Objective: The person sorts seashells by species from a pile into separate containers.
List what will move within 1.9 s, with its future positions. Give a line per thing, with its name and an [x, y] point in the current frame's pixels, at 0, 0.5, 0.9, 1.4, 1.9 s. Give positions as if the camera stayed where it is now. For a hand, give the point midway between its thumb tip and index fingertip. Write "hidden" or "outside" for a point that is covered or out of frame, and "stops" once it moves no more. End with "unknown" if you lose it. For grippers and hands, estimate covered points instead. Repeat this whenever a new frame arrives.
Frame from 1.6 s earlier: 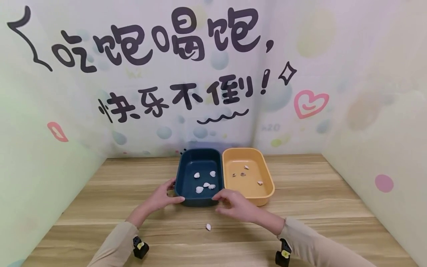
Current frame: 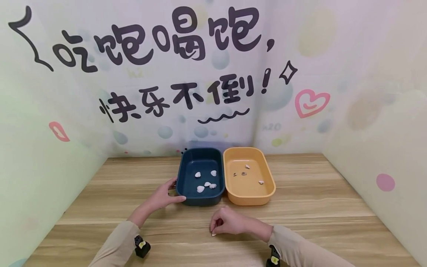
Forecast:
small white seashell: [213, 234] [224, 222] [232, 209] [235, 188] [240, 179]
right hand: [210, 232] [221, 219] [229, 207] [234, 188] [239, 178]

